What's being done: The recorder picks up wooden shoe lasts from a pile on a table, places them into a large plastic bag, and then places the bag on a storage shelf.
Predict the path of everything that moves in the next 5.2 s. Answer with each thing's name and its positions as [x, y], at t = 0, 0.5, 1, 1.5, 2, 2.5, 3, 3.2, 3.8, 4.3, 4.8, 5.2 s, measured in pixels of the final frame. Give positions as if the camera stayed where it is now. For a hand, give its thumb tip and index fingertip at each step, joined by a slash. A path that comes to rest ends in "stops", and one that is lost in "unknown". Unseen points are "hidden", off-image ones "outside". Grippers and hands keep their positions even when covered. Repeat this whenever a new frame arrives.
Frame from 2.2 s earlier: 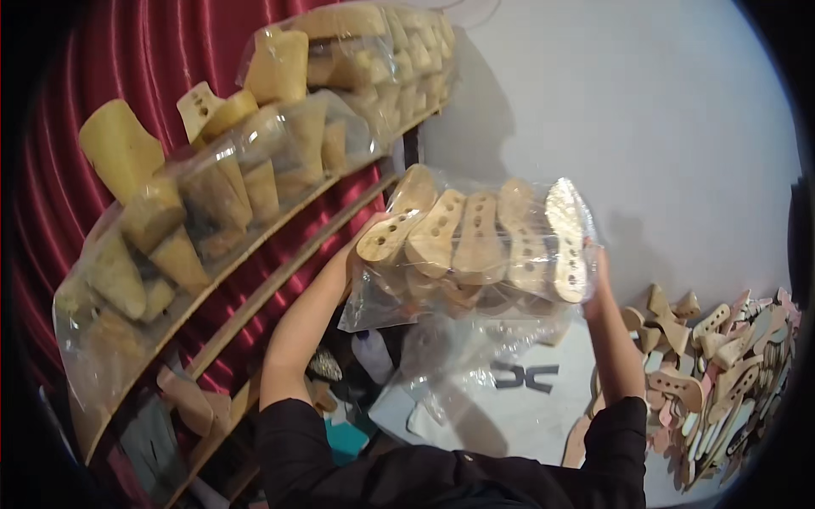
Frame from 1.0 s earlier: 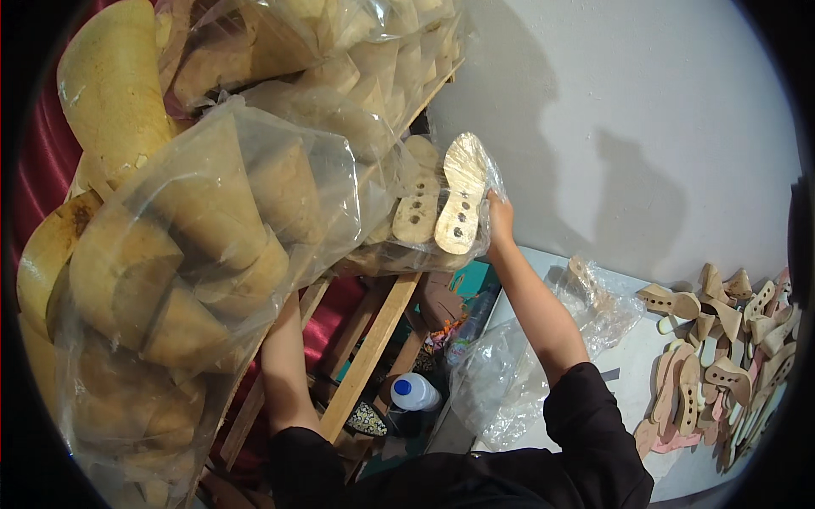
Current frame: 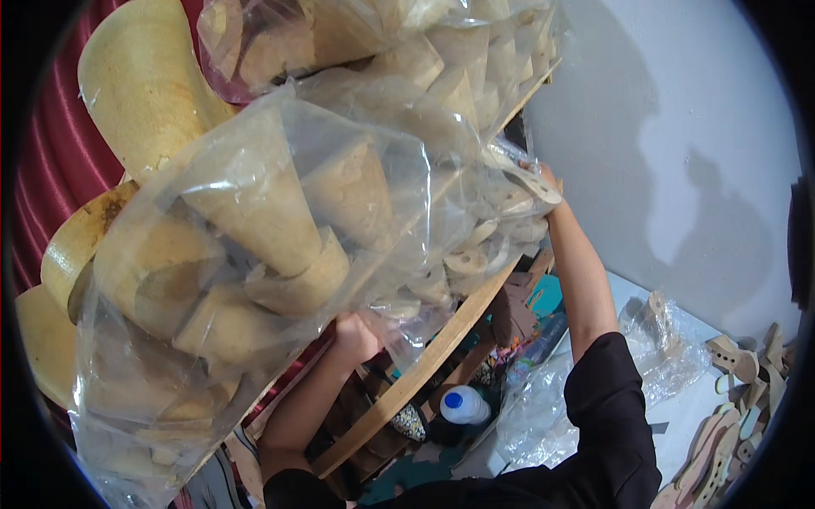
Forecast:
crumpled clear plastic bag: [560, 401] [560, 401] [560, 401] [560, 401] [560, 401] [591, 383] [608, 409] [596, 434] [590, 444] [594, 467] [581, 480] [578, 487]
left hand: [343, 287]/[385, 276] [364, 299]/[413, 293] [354, 307]/[394, 307] [364, 336]/[375, 310] [516, 449]/[467, 412] [542, 454]/[547, 437] [561, 469]/[565, 469] [519, 508]/[524, 508] [545, 451]/[534, 421] [594, 501]/[590, 469] [521, 507]/[524, 497] [541, 505]/[523, 478]
right hand: [518, 162]/[511, 168] [514, 164]/[514, 164] [550, 143]/[551, 152] [610, 181]/[621, 146] [660, 380]/[705, 332] [598, 457]/[625, 428] [644, 482]/[671, 461] [681, 466]/[699, 453] [625, 497]/[637, 484] [657, 496]/[677, 476] [648, 499]/[652, 496] [683, 464]/[682, 454]

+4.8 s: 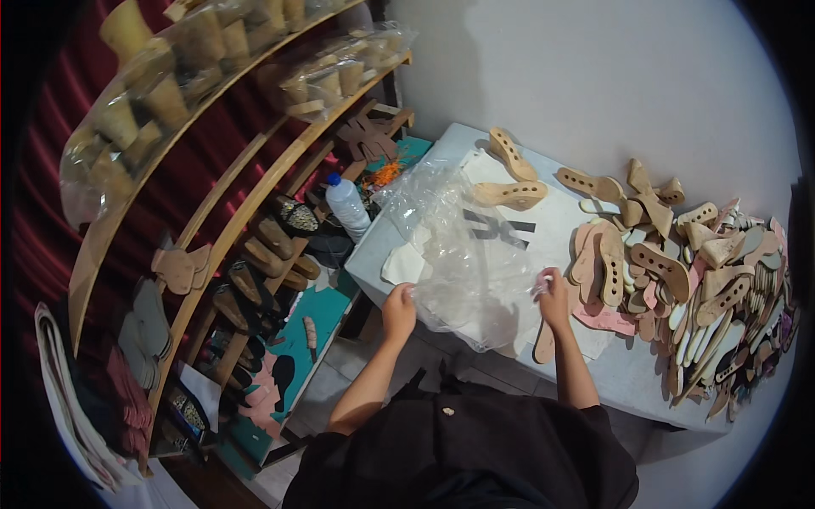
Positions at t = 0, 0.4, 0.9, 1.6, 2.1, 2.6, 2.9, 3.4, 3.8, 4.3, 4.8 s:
crumpled clear plastic bag: [461, 261] [451, 244] [454, 225] [456, 274] [454, 267] [440, 267] [453, 272] [424, 232] [424, 226] [436, 258] [431, 238]
left hand: [414, 294]/[413, 283] [404, 204]/[388, 200] [370, 291]/[372, 268] [413, 319]/[407, 305] [410, 299]/[419, 296] [384, 256]/[408, 251] [402, 293]/[403, 288] [360, 247]/[380, 243] [395, 264]/[354, 259] [400, 266]/[397, 264] [407, 263]/[387, 242]
right hand: [539, 278]/[543, 278] [537, 197]/[532, 191] [533, 298]/[529, 290] [516, 308]/[519, 303] [512, 287]/[515, 276] [497, 301]/[497, 284] [516, 248]/[511, 238] [494, 214]/[489, 198] [479, 233]/[488, 207] [483, 248]/[473, 245] [474, 217]/[480, 215]

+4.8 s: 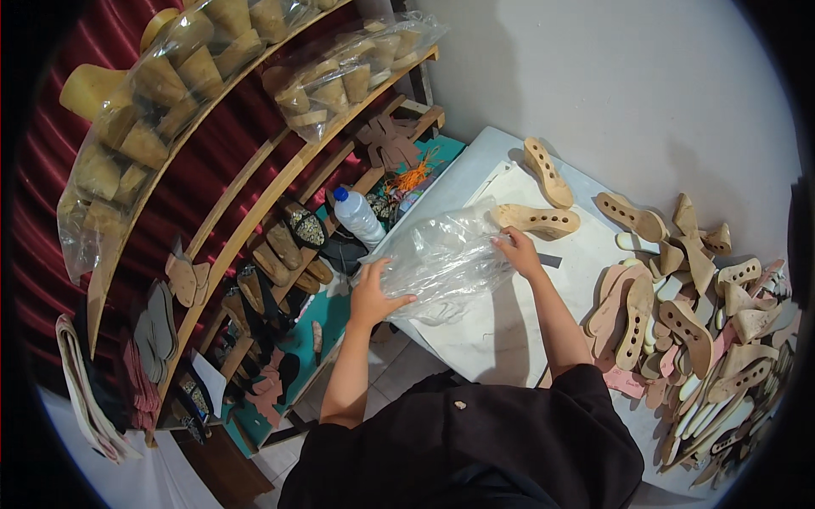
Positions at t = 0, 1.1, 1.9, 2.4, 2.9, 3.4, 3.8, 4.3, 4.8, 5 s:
crumpled clear plastic bag: [442, 265] [448, 289] [441, 299] [450, 291] [458, 287] stops
wooden shoe last with holes: [548, 172] [548, 172] [548, 172] [548, 172] [548, 172] [548, 172] [541, 181] [560, 179] [579, 269] [561, 333]
wooden shoe last with holes: [536, 220] [536, 220] [536, 220] [536, 220] [536, 220] [536, 220] [528, 221] [587, 267] [648, 337] [646, 353]
left hand: [409, 293]/[391, 269] [413, 309]/[402, 302] [397, 301]/[388, 289] [407, 288]/[394, 272] [414, 270]/[400, 228] [483, 210]/[480, 180] [536, 172]/[552, 157] [539, 186]/[537, 164] [565, 285]/[555, 234] [540, 339]/[533, 286]
right hand: [493, 245]/[501, 242] [465, 314]/[470, 307] [489, 246]/[497, 231] [508, 261]/[513, 247] [563, 311]/[575, 297] [564, 295]/[584, 274] [554, 256]/[572, 226] [574, 292]/[605, 291] [641, 359]/[669, 365] [656, 386]/[675, 373]

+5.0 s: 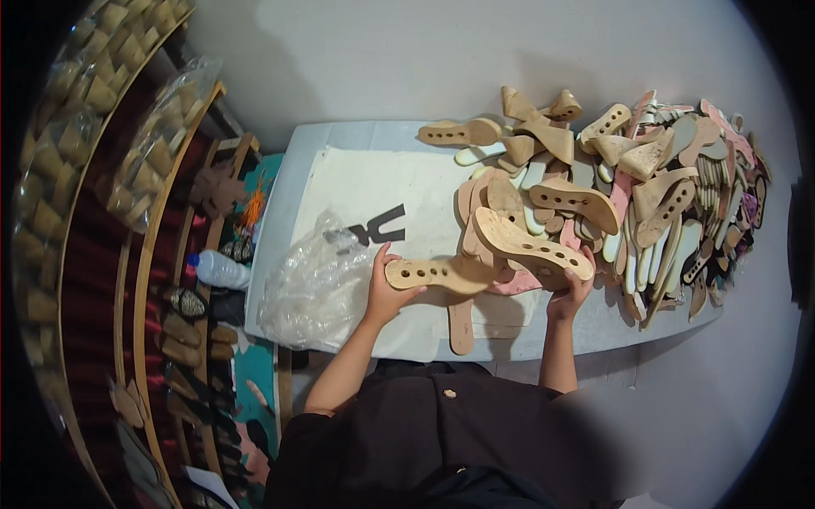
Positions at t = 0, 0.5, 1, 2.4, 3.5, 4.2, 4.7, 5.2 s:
crumpled clear plastic bag: [318, 286] [318, 286] [318, 286] [318, 286] [325, 291] [303, 263] [306, 268] [330, 265]
wooden shoe last with holes: [437, 274] [428, 300] [436, 305] [436, 307] [391, 310] [341, 317] [322, 243] [313, 245]
wooden shoe last with holes: [531, 248] [440, 275] [430, 286] [434, 290] [415, 298] [353, 291] [343, 237] [335, 231]
left hand: [423, 288]/[387, 246] [384, 320]/[349, 270] [389, 294]/[375, 276] [402, 297]/[390, 291] [309, 314]/[273, 290] [290, 315]/[287, 299] [282, 340]/[239, 321] [307, 365]/[289, 336]
right hand: [566, 271]/[583, 248] [484, 289]/[485, 257] [475, 279]/[472, 263] [445, 285]/[432, 265] [416, 298]/[397, 305] [340, 282]/[338, 291] [327, 244]/[318, 250] [337, 231]/[324, 228]

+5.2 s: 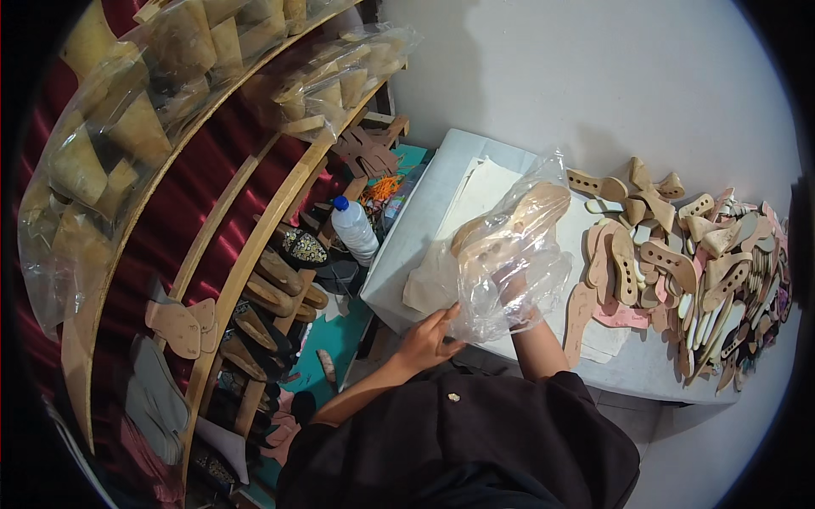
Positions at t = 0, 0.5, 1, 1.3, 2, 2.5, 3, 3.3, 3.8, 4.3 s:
crumpled clear plastic bag: [499, 255] [480, 274] [488, 279] [484, 286] [452, 278] [438, 275] [443, 277] [444, 274] [456, 276] [456, 276]
wooden shoe last with holes: [484, 233] [463, 255] [465, 266] [465, 260] hidden hidden hidden hidden hidden hidden
wooden shoe last with holes: [516, 227] [499, 255] [500, 268] [472, 266] [426, 259] [416, 256] stops
left hand: [461, 339]/[455, 307] [436, 242]/[440, 231] [453, 242]/[447, 217] [485, 274]/[469, 227] [400, 244]/[403, 251] [425, 247]/[416, 224] [429, 259]/[432, 240] [424, 254]/[424, 240] [484, 232]/[471, 205] [602, 302]/[600, 280]
right hand: [513, 227]/[496, 222] [499, 270]/[486, 265] [485, 278]/[473, 275] [472, 272]/[461, 270] [435, 260]/[423, 257] [420, 265]/[414, 260] [463, 275]/[463, 265] [517, 282]/[509, 273] [591, 299]/[609, 281] [674, 280]/[700, 271]

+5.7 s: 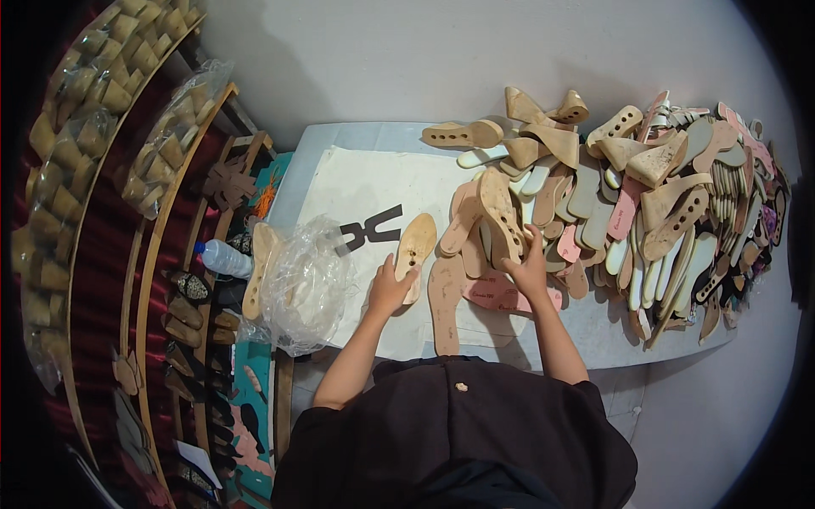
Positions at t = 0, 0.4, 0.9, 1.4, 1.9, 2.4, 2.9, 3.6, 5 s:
wooden shoe last with holes: [413, 257] [413, 290] [404, 313] [412, 313] [410, 315] [417, 315] [417, 324] hidden hidden
wooden shoe last with holes: [502, 216] [431, 257] [401, 295] [407, 293] [404, 297] [416, 294] [418, 306] [377, 295] [298, 269]
left hand: [416, 273]/[391, 260] [393, 319]/[365, 267] [383, 327]/[343, 284] [383, 304]/[378, 292] [379, 306]/[376, 293] [383, 306]/[376, 291] [392, 310]/[350, 295] [309, 319]/[266, 312] [361, 343]/[360, 330]
right hand: [504, 261]/[524, 226] [483, 281]/[476, 237] [450, 303]/[430, 278] [452, 305]/[429, 271] [450, 313]/[423, 276] [418, 298]/[422, 289] [417, 306]/[422, 306] [372, 291]/[375, 298] [296, 265]/[290, 273]

